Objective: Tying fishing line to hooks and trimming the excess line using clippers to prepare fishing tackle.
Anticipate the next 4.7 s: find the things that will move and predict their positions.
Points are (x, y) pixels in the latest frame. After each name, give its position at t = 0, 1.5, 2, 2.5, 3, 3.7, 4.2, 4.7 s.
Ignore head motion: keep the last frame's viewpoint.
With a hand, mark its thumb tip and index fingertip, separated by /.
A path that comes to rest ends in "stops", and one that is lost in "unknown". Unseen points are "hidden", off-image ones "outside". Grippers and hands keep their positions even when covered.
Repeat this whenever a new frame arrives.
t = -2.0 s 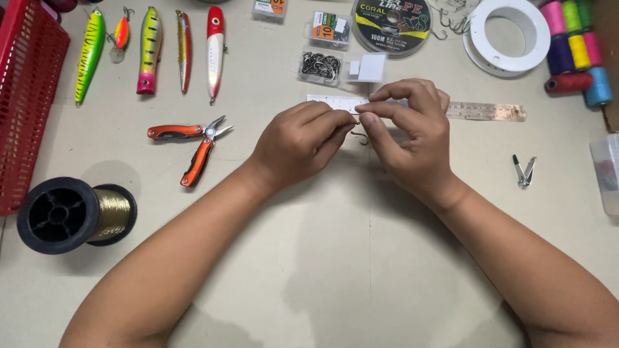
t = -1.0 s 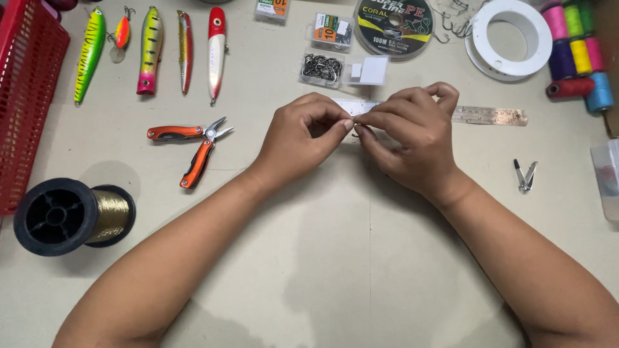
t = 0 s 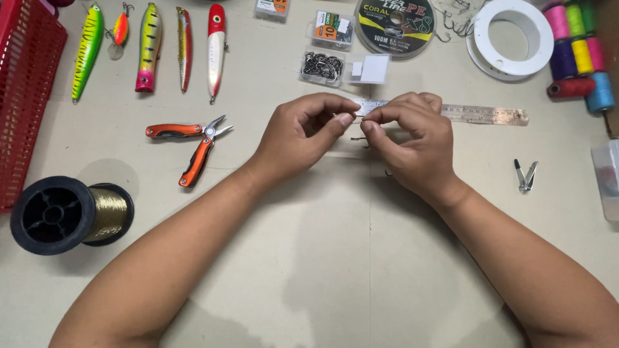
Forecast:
small dark fishing hook with line: (358, 117) (362, 114) (361, 115) (361, 115) (361, 116) (363, 114) (356, 116) (366, 106)
left hand: (347, 117)/(356, 108) (345, 124)/(368, 105) (347, 127)/(370, 103) (347, 127)/(369, 104) (347, 125)/(369, 103) (346, 121)/(368, 104) (343, 115)/(358, 104) (358, 118)/(372, 97)
right hand: (365, 121)/(366, 122) (369, 117)/(368, 114) (368, 119)/(367, 116) (368, 117)/(368, 114) (368, 114)/(369, 112) (371, 113)/(371, 110) (370, 114)/(369, 114) (381, 105)/(379, 105)

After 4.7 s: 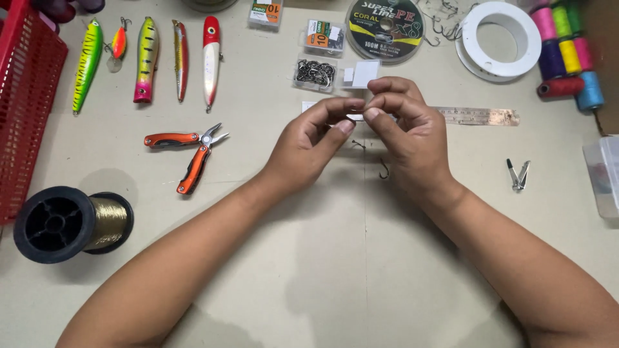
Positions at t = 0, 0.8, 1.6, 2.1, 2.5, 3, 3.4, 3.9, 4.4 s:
small dark fishing hook with line: (356, 112) (347, 118) (351, 113) (345, 120) (351, 120) (350, 123) (340, 132) (339, 141) (336, 143)
left hand: (348, 124)/(361, 102) (356, 131)/(361, 134) (341, 122)/(348, 118) (346, 131)/(343, 114) (339, 125)/(346, 119) (340, 128)/(342, 122) (334, 136)/(325, 140) (329, 143)/(322, 147) (325, 144)/(320, 147)
right hand: (370, 110)/(369, 110) (364, 122)/(358, 123) (367, 120)/(366, 114) (363, 120)/(361, 115) (358, 127)/(352, 120) (363, 124)/(357, 122) (351, 134)/(353, 133) (348, 142)/(355, 149) (347, 141)/(357, 153)

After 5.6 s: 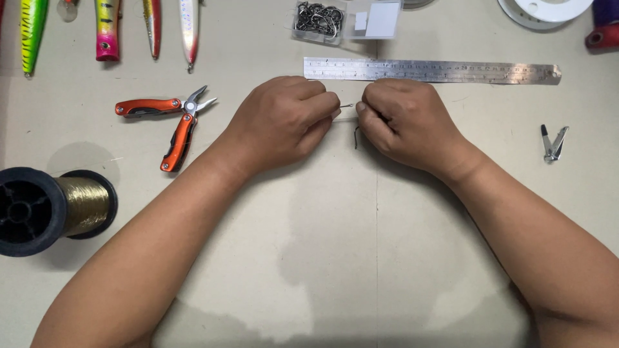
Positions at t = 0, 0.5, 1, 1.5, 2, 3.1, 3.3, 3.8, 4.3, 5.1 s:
small dark fishing hook with line: (345, 106) (339, 99) (338, 99) (347, 96) (356, 84) (372, 73) (371, 74) (369, 76) (367, 77) (362, 87)
orange-handled pliers: (175, 117) (175, 117) (175, 117) (160, 96) (277, 27) (324, 93) (323, 90) (325, 92) (325, 94) (320, 104)
left hand: (332, 109)/(325, 117) (325, 98)/(324, 99) (211, 93)/(183, 73) (170, 111)/(157, 116) (271, 18)/(287, 19) (340, 94)/(331, 72) (339, 92)/(332, 72) (339, 90)/(332, 73) (342, 96)/(331, 80) (341, 106)/(324, 86)
right hand: (363, 101)/(375, 121) (355, 103)/(352, 101) (358, 102)/(356, 106) (364, 99)/(361, 107) (376, 79)/(368, 97) (393, 71)/(377, 86) (391, 72)/(375, 87) (386, 78)/(372, 91) (385, 78)/(370, 92) (380, 88)/(392, 116)

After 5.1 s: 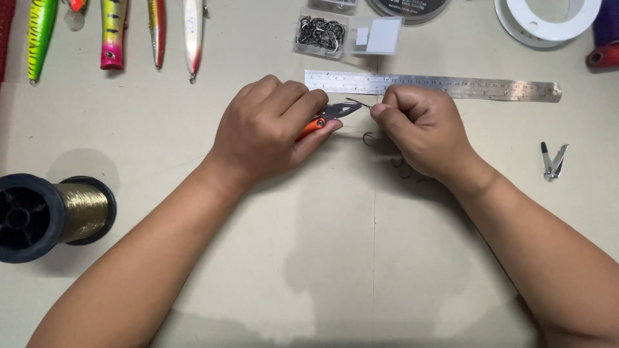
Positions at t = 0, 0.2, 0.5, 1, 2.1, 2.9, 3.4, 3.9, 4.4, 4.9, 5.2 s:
small dark fishing hook with line: (358, 102) (360, 102) (359, 102) (354, 103) (360, 102) (369, 86) (367, 94) (365, 105) (347, 65) hidden hidden
orange-handled pliers: (315, 117) (316, 117) (316, 118) (310, 116) (179, 113) (167, 117) stops
silver nail clippers: (553, 163) (553, 163) (553, 163) (553, 163) (553, 163) (553, 163) (553, 163) (553, 163) (553, 163) (546, 159) (532, 108)
left hand: (335, 120)/(320, 100) (338, 116)/(315, 107) (339, 117)/(315, 108) (331, 116)/(310, 106) (199, 131)/(187, 100) (358, 97)/(364, 74) (351, 116)/(360, 83) (357, 116)/(365, 88) (332, 73)/(340, 59) (331, 74)/(341, 62) (327, 71)/(342, 62)
right hand: (376, 102)/(388, 130) (379, 104)/(406, 130) (380, 104)/(409, 130) (371, 107)/(393, 131) (379, 101)/(363, 109) (380, 87)/(366, 107) (378, 89)/(369, 113) (373, 100)/(368, 126) (429, 43)/(403, 60) (554, 149)/(574, 136) (541, 126)/(539, 84)

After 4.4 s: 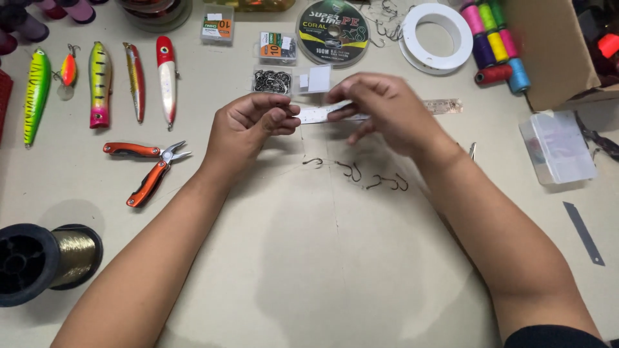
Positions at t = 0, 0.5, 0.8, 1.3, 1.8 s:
silver nail clippers: (472, 151) (464, 157) (440, 121) (319, 97) (313, 111)
right hand: (346, 85)/(334, 98) (458, 148)/(472, 137) (441, 132)/(433, 103) (316, 111)/(321, 76) (308, 124)/(318, 96)

